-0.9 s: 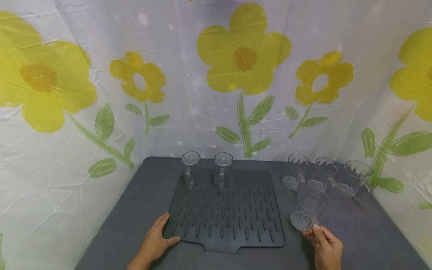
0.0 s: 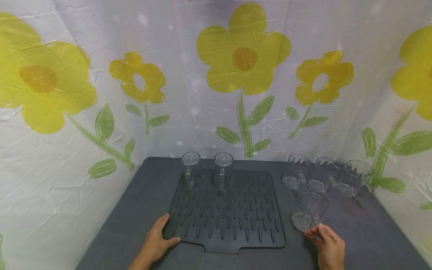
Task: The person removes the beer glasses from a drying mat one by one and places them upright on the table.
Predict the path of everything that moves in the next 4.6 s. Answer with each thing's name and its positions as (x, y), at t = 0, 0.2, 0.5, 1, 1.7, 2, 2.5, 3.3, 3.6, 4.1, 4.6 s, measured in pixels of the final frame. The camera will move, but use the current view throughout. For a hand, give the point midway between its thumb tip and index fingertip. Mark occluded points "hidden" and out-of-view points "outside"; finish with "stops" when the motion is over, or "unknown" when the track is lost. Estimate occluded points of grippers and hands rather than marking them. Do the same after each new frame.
right hand: (311, 224) (314, 223) (331, 221) (328, 215) (286, 195) (272, 186) (253, 176) (236, 171) (231, 171) (224, 175) (219, 176)

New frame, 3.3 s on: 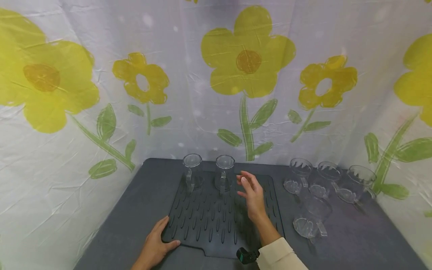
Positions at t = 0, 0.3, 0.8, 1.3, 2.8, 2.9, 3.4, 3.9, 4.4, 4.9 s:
clear glass beer mug: (225, 173) (225, 173) (225, 173) (225, 173) (230, 174) (232, 175) (242, 180) (254, 190) (261, 193) (263, 196)
right hand: (238, 174) (232, 173) (226, 177) (221, 178) (223, 186) (225, 187) (236, 194) (249, 208) (258, 214) (261, 216)

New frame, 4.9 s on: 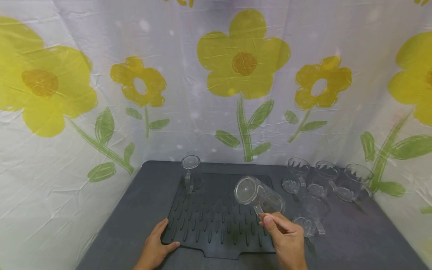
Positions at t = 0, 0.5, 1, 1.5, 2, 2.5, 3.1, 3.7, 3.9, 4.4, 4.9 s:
clear glass beer mug: (260, 196) (263, 198) (266, 199) (264, 200) (259, 203) (256, 205) (252, 201) (249, 197) stops
left hand: (171, 229) (172, 227) (177, 206) (201, 194) (226, 192) (231, 198) (227, 197) (228, 202) (228, 203) (229, 206) (231, 209)
right hand: (259, 216) (255, 221) (251, 223) (247, 224) (242, 227) (241, 230) (267, 218) (265, 209) (264, 208) (255, 208) (246, 215)

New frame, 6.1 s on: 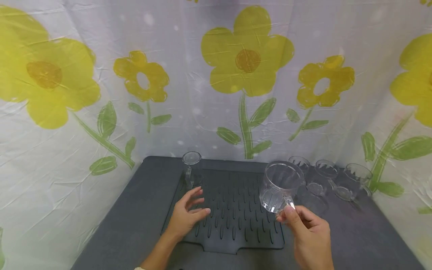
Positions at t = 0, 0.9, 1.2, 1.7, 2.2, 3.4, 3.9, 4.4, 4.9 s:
clear glass beer mug: (280, 187) (338, 182) (358, 187) (354, 190) (345, 200) (340, 209) (339, 208) stops
left hand: (202, 197) (170, 208) (169, 215) (170, 224) stops
right hand: (280, 210) (351, 205) (361, 207) (359, 209) (350, 215) (344, 224) (343, 224) (346, 223) (354, 219)

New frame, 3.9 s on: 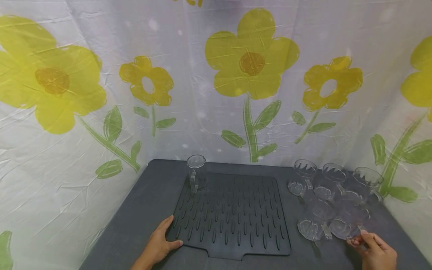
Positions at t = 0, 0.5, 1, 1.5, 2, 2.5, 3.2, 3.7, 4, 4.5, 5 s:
right hand: (353, 230) (356, 229) (364, 225) (381, 222) (383, 219) (371, 216) (330, 205) (301, 197) (285, 194) (265, 192) (249, 190)

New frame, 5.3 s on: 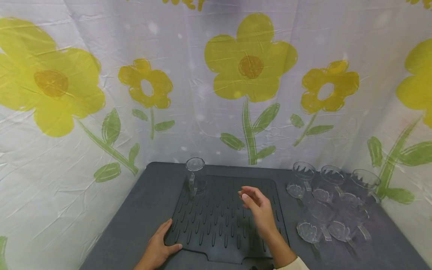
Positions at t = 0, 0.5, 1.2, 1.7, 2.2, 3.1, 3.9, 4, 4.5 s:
right hand: (239, 191) (224, 185) (204, 183) (197, 186) (192, 184) (188, 183) (183, 183) (183, 183) (187, 184)

